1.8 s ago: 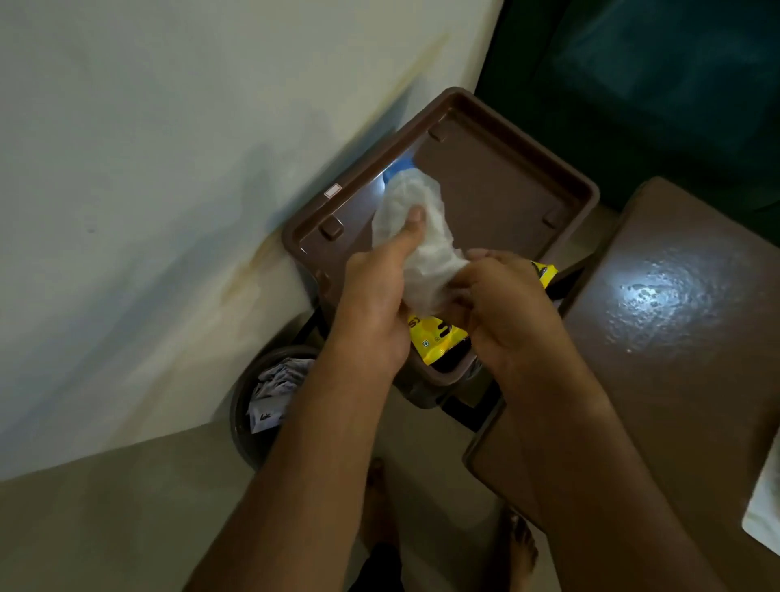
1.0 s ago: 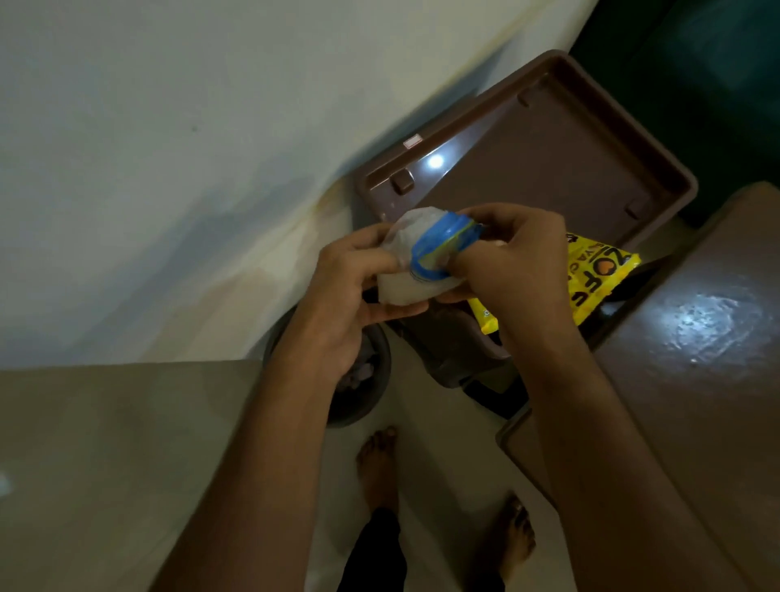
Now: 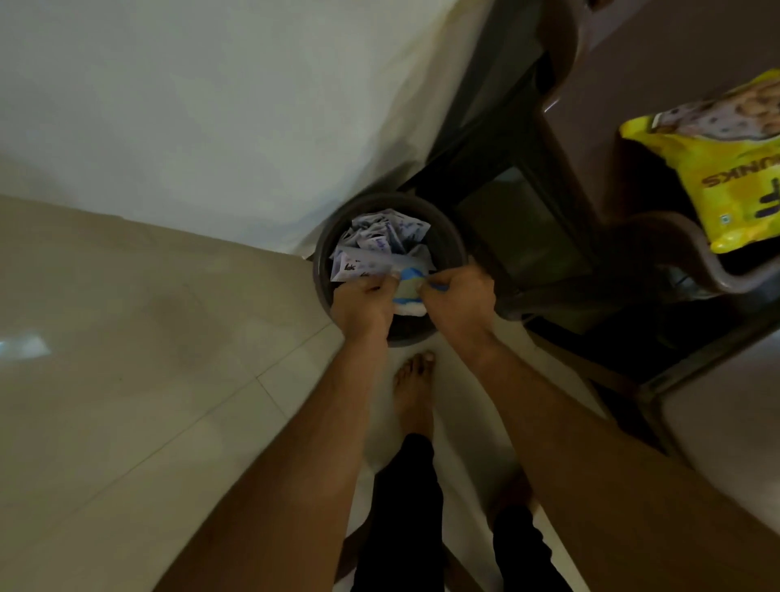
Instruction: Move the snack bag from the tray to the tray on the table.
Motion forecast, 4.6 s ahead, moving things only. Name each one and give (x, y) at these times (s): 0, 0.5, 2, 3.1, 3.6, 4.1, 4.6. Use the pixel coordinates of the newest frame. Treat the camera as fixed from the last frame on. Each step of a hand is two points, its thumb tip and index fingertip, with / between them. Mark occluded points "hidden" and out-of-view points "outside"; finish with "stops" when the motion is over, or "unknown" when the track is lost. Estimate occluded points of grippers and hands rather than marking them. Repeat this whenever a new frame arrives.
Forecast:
crumpled white and blue plastic wrapper: (409, 290) (403, 285) (429, 268) stops
yellow Zoff soya chunks bag: (726, 159) (726, 159) outside (715, 77) (735, 56) (706, 57) (706, 57)
yellow Zoff soya chunks bag: hidden hidden (738, 235) (762, 72) (779, 72) (774, 81) outside
left hand: (397, 275)/(396, 284) (402, 307)/(400, 303) (769, 137)/(758, 58) (733, 110)/(725, 31) (757, 81)/(741, 2) outside outside
right hand: (430, 287)/(430, 281) (421, 305)/(421, 284) outside outside outside outside outside

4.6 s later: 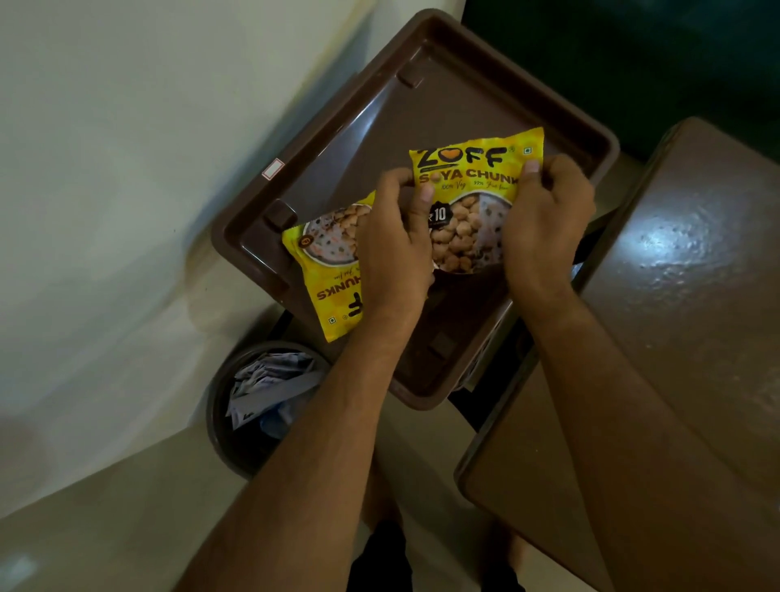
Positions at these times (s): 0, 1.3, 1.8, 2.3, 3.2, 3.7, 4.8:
yellow Zoff soya chunks bag: (344, 259) (358, 272) (379, 234) (367, 262) (356, 250) (434, 287) outside
yellow Zoff soya chunks bag: (473, 201) (483, 209) (498, 202) (482, 201) (484, 208) (583, 261) outside
left hand: (429, 176)/(424, 178) (387, 264)/(412, 232) (373, 190)/(363, 174) (392, 271)/(363, 251) (374, 264)/(358, 233) (446, 290)/(429, 260) outside
right hand: (535, 163)/(518, 180) (498, 203)/(522, 161) (514, 206)/(539, 158) (485, 196)/(551, 148) (459, 235)/(487, 196) (573, 266)/(581, 246) outside

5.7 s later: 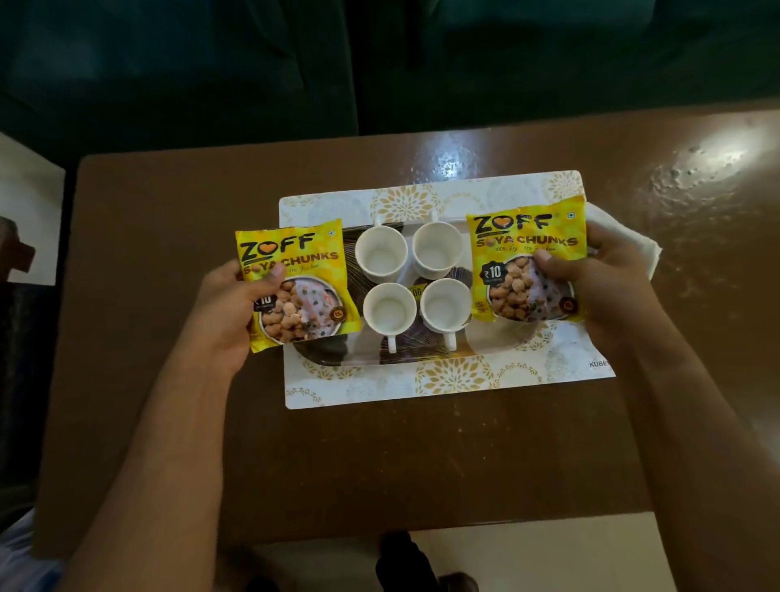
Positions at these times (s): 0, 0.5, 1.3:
yellow Zoff soya chunks bag: (297, 286) (313, 290) (316, 290)
yellow Zoff soya chunks bag: (528, 260) (526, 257) (507, 267)
left hand: (286, 270)/(287, 262) (304, 273)/(301, 264) (307, 275)/(291, 265)
right hand: (535, 255)/(538, 233) (530, 251)/(535, 232) (516, 267)/(540, 237)

